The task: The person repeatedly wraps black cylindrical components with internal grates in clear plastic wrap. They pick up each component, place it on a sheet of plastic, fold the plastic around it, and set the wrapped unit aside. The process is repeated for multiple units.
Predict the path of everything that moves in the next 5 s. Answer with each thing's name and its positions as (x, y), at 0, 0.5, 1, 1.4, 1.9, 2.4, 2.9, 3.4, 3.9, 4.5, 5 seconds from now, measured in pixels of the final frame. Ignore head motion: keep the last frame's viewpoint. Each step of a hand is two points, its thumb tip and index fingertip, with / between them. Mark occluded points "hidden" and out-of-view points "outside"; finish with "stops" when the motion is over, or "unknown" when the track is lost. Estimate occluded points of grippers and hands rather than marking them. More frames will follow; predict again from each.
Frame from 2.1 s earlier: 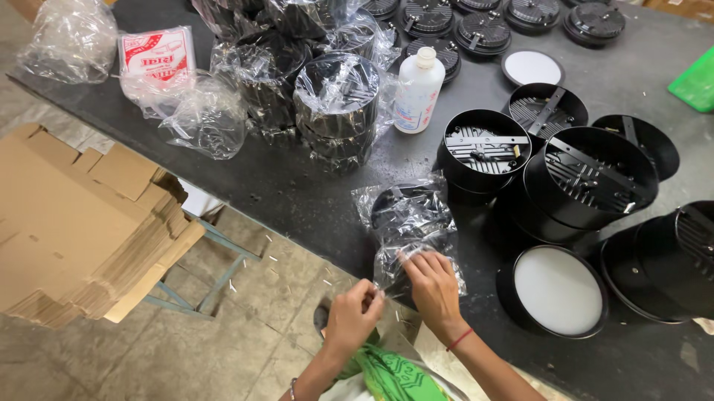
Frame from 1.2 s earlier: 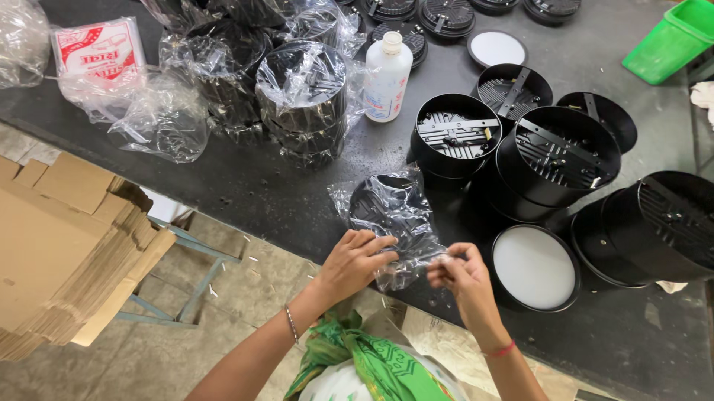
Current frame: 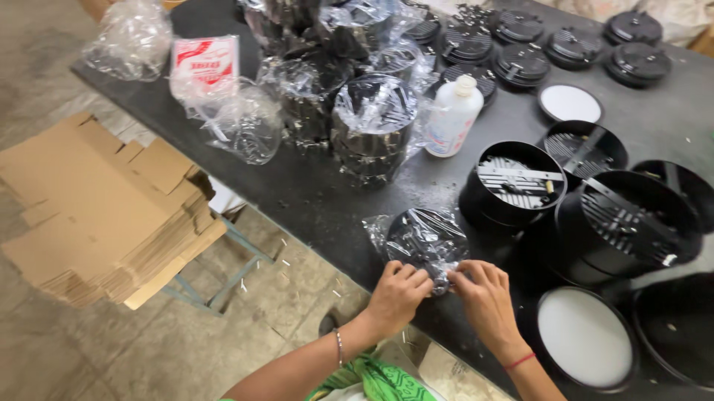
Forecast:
black cylindrical component in clear plastic: (426, 245) (406, 142) (332, 66) (333, 41) stops
clear plastic bag: (245, 120) (245, 120) (245, 120) (240, 107) (247, 106) (275, 171) (337, 191) (386, 176) (407, 223) (438, 227) (473, 277)
left hand: (425, 292)/(426, 289) (372, 195)/(385, 184) (188, 117)/(166, 94) (215, 140)/(223, 116) (222, 138)/(230, 110) (236, 134)/(242, 110) (303, 181)/(298, 178) (349, 181)/(343, 175) (458, 325)/(435, 289) (408, 266)/(416, 266) (506, 388)/(556, 364)
right hand: (456, 289)/(450, 273) (432, 207)/(422, 197) (331, 88)/(331, 76) (251, 160)/(239, 141) (264, 134)/(264, 127) (320, 162)/(310, 166) (393, 222)/(384, 218) (496, 272)/(490, 262) (464, 282)/(461, 279) (494, 284)/(504, 286) (421, 249)/(426, 211)

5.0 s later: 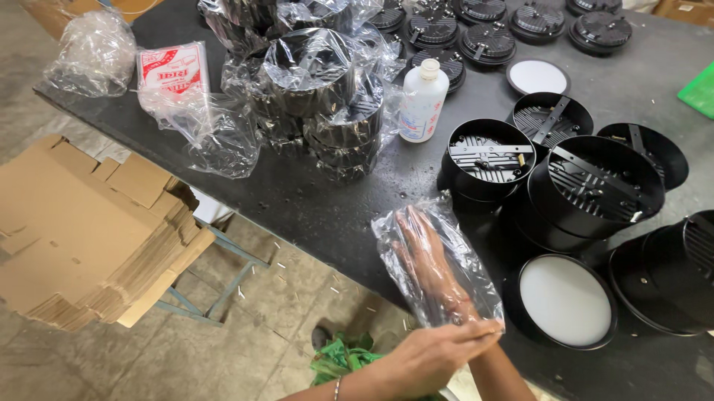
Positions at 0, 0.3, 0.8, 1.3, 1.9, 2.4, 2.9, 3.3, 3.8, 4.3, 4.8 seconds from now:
black cylindrical component with white face: (562, 301) (562, 301) (562, 301) (562, 301) (562, 301) (562, 301) (501, 310) (492, 328) (522, 364) (520, 340) (466, 340)
clear plastic bag: (437, 265) (424, 273) (399, 252) (388, 234) (393, 249) (392, 241) (397, 244) (418, 230) (421, 228) (418, 222) (432, 230)
left hand: (466, 351)/(501, 328) (362, 239)/(339, 225) (328, 228)/(327, 224) (315, 225)/(324, 218) (391, 223)/(384, 195) (443, 299)/(425, 244) (426, 279)/(434, 259) (427, 286)/(464, 280) (412, 273)/(423, 269) (413, 267)/(440, 248) (424, 281)/(469, 260)
right hand: (399, 244)/(400, 211) (382, 263)/(386, 224) (380, 260)/(388, 214) (397, 292)/(416, 243) (422, 315)/(442, 266) (579, 356)/(591, 347) (543, 360)/(554, 352) (515, 399)/(494, 389) outside/(555, 399) outside/(538, 392) (531, 399)/(512, 387)

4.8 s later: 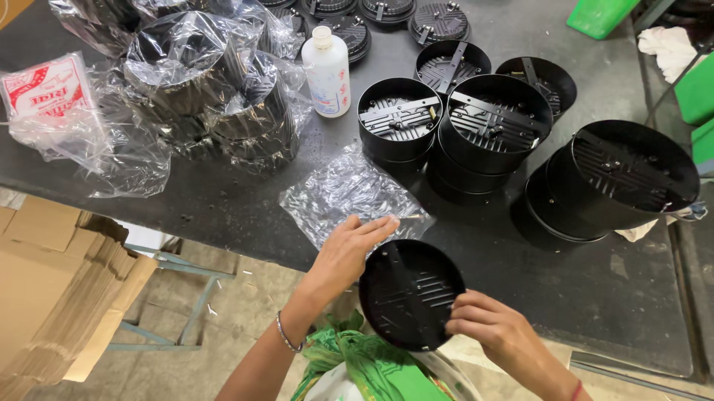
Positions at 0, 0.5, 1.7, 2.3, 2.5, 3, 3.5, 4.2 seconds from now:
black cylindrical component with white face: (412, 294) (405, 293) (375, 232) (362, 218) (350, 204) (338, 192) stops
clear plastic bag: (351, 200) (346, 201) (338, 194) (330, 191) (332, 198) (344, 209) (335, 194) (331, 189)
left hand: (359, 251)/(394, 221) (353, 257)/(391, 227) (374, 261)/(410, 239) (372, 260)/(399, 228) (375, 262)/(404, 234) (294, 247)/(316, 204) (350, 233)/(356, 226) (340, 207)/(338, 207)
right hand: (471, 329)/(452, 325) (461, 330)/(445, 322) (430, 266)/(411, 256) (387, 260)/(381, 246) (374, 252)/(363, 233) (423, 265)/(413, 245) (385, 218)/(377, 206) (359, 235)/(359, 210)

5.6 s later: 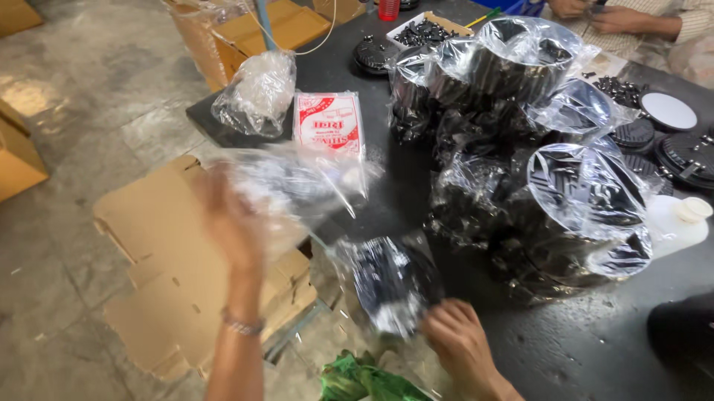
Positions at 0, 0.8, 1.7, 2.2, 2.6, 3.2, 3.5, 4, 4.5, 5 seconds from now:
black cylindrical component with white face: (388, 281) (400, 173) stops
clear plastic bag: (386, 283) (398, 174) stops
clear plastic bag: (284, 184) (332, 223) outside outside outside outside outside outside outside outside
left hand: (241, 195)/(230, 165) (309, 265)/(312, 210) outside outside outside outside outside outside outside outside
right hand: (430, 331)/(424, 328) (395, 248)/(399, 241) outside/(561, 400) outside outside outside outside outside outside outside

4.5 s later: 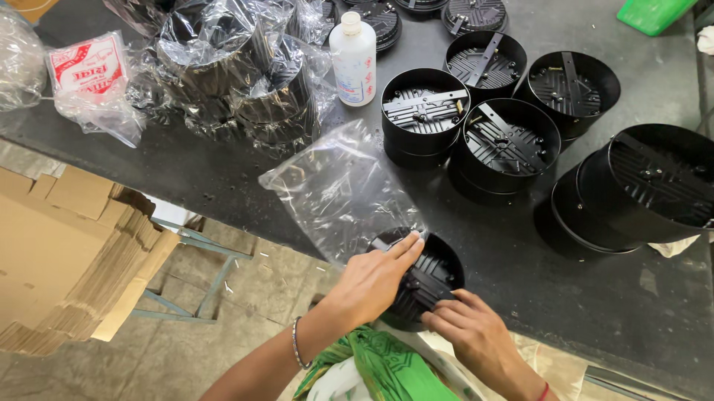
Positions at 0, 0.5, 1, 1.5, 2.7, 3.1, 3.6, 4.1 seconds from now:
black cylindrical component with white face: (417, 276) (420, 272) (419, 266) (424, 253) (389, 233) (384, 240) (393, 251) (386, 243)
clear plastic bag: (340, 195) (364, 194) (359, 191) (364, 194) (333, 214) (314, 215) (328, 209) (344, 193)
left hand: (391, 273)/(418, 240) (404, 277)/(440, 248) (402, 269)/(444, 239) (367, 281)/(359, 261) (378, 278)/(379, 283) (382, 188)/(372, 179) (420, 205)/(422, 202) (425, 221)/(430, 225)
right hand: (443, 331)/(427, 320) (444, 326)/(428, 310) (444, 313)/(425, 300) (434, 295)/(428, 282) (411, 266)/(397, 256) (406, 286)/(393, 275) (409, 296)/(394, 284) (393, 293)/(376, 285)

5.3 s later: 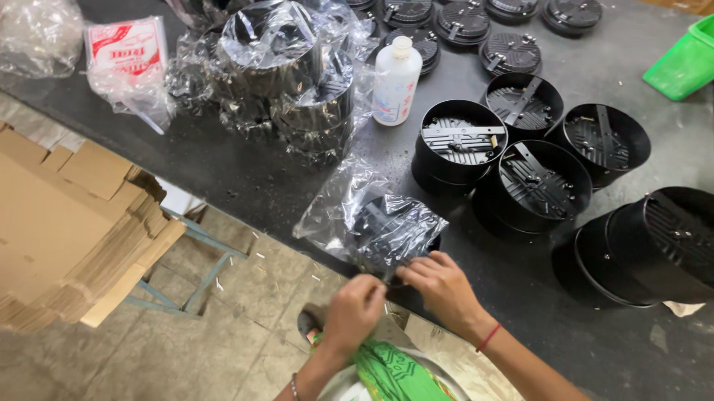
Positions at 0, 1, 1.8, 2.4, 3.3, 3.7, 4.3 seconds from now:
black cylindrical component with white face: (396, 237) (356, 222) (395, 215) (391, 202) (386, 215) (384, 209) (382, 204)
clear plastic bag: (363, 217) (325, 203) (390, 220) (395, 222) (381, 227) (382, 213) (379, 205)
left hand: (380, 288)/(379, 287) (389, 233)/(378, 216) (444, 299)/(459, 268) (367, 290)/(361, 292) (373, 276)/(381, 267) (373, 235)/(377, 228) (377, 232)/(379, 222)
right hand: (418, 285)/(402, 271) (378, 275)/(367, 265) (397, 271)/(384, 244) (385, 245)/(368, 217) (420, 266)/(424, 239) (421, 234)/(421, 224) (391, 243)/(399, 230)

